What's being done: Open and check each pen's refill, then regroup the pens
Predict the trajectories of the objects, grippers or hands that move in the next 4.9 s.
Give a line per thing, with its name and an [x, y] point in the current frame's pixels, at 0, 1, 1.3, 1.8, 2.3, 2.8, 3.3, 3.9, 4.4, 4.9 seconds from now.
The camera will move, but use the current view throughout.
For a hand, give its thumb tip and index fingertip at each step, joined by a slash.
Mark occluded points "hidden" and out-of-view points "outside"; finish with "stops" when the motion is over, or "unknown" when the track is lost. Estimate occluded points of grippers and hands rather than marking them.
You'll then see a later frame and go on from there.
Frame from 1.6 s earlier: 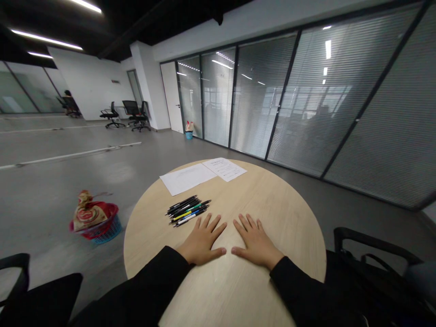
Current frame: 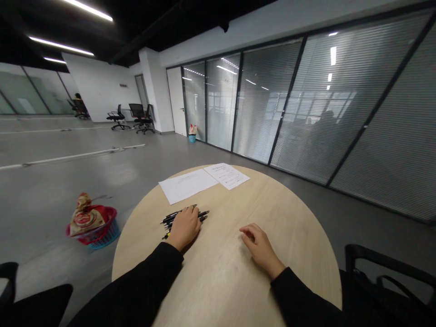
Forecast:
yellow pen with black grip: [168, 234] [214, 220] [224, 222] [226, 229] [239, 223] [241, 221] [239, 221] [238, 220] [235, 221] [243, 228]
left hand: [199, 217]/[199, 216] [222, 217]/[223, 216] [235, 223]/[234, 224] [235, 232]/[234, 230] [227, 225]/[228, 224] [226, 222]/[226, 223] [224, 218]/[223, 217] [223, 216]/[222, 214] [236, 226]/[236, 229] [238, 232]/[239, 237]
right hand: [243, 235]/[240, 233] [240, 233]/[236, 231] [234, 226]/[232, 223] [240, 226]/[241, 229] [253, 221]/[254, 223] [256, 219]/[256, 221] [253, 222]/[254, 225] [251, 224]/[252, 227] [232, 242]/[238, 241] [241, 231]/[244, 232]

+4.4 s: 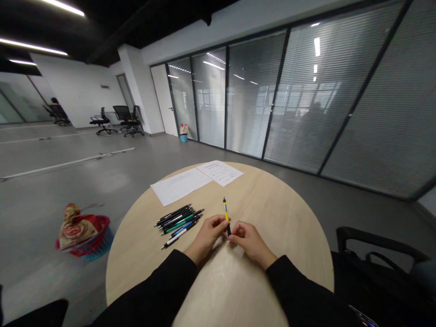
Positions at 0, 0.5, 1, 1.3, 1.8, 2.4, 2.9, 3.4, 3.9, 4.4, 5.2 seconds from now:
yellow pen with black grip: [227, 217] [235, 223] [234, 222] [236, 217] stops
left hand: [231, 222]/[231, 225] [233, 228]/[234, 233] [229, 225]/[229, 228] [222, 220]/[222, 221] [221, 218]/[220, 219] [221, 218]/[219, 218] [221, 219]/[219, 218] [222, 219]/[220, 222] [223, 221]/[220, 220] [223, 222]/[220, 222] [222, 223]/[220, 227]
right hand: [227, 238]/[234, 237] [235, 227]/[239, 227] [245, 219]/[246, 217] [247, 218]/[248, 215] [250, 215]/[249, 215] [249, 217]/[249, 216] stops

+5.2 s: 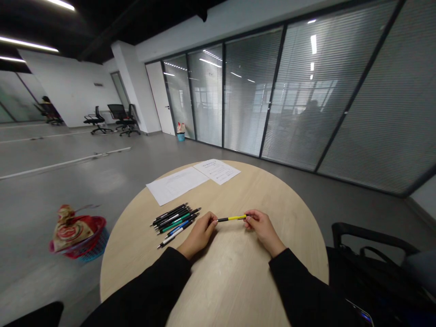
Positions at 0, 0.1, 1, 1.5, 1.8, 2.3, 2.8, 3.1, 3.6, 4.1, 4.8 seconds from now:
right hand: [245, 217]/[245, 216] [245, 217]/[245, 215] [243, 220]/[242, 218] [243, 219]/[242, 218] [243, 219]/[242, 218] [242, 223]/[239, 222] [242, 223]/[239, 222] [242, 225]/[238, 225] [242, 220]/[238, 221] stops

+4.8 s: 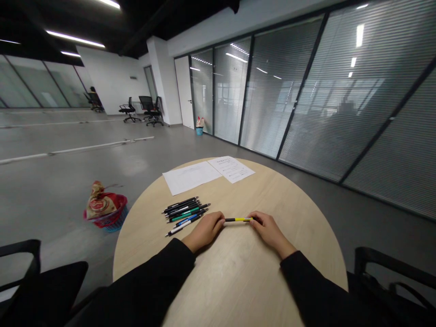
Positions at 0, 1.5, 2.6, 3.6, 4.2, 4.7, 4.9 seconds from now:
left hand: [226, 220]/[225, 225] [222, 217]/[220, 222] [218, 222]/[219, 224] [220, 214]/[222, 213] [219, 213]/[219, 216] [212, 207]/[211, 210] [217, 211]/[216, 214]

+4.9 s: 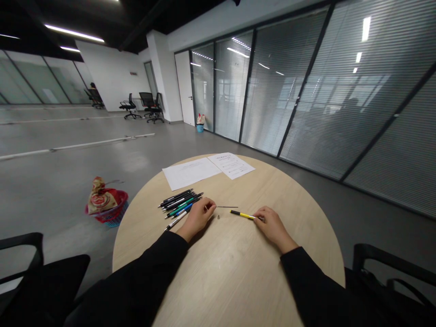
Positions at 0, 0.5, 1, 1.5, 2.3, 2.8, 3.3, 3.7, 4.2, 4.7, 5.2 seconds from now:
thin pen refill: [226, 207] [235, 214] [236, 214] [243, 211] [236, 219] [236, 219] [236, 219] [236, 219] [236, 219] [236, 219] [236, 225]
left hand: [216, 206]/[215, 210] [221, 211]/[221, 214] [223, 212]/[223, 213] [212, 208]/[211, 210] [209, 210]/[211, 211] [208, 212]/[211, 213] [209, 213]/[212, 213] [215, 213]/[219, 210] [227, 221]/[230, 218] [225, 219]/[227, 216] [229, 219]/[227, 223]
right hand: [255, 218]/[252, 219] [250, 217]/[249, 217] [251, 215]/[250, 219] [257, 213]/[255, 216] [256, 213]/[254, 216] [264, 208]/[258, 211] [261, 212]/[257, 212] [255, 219]/[252, 217] [259, 218]/[256, 218] stops

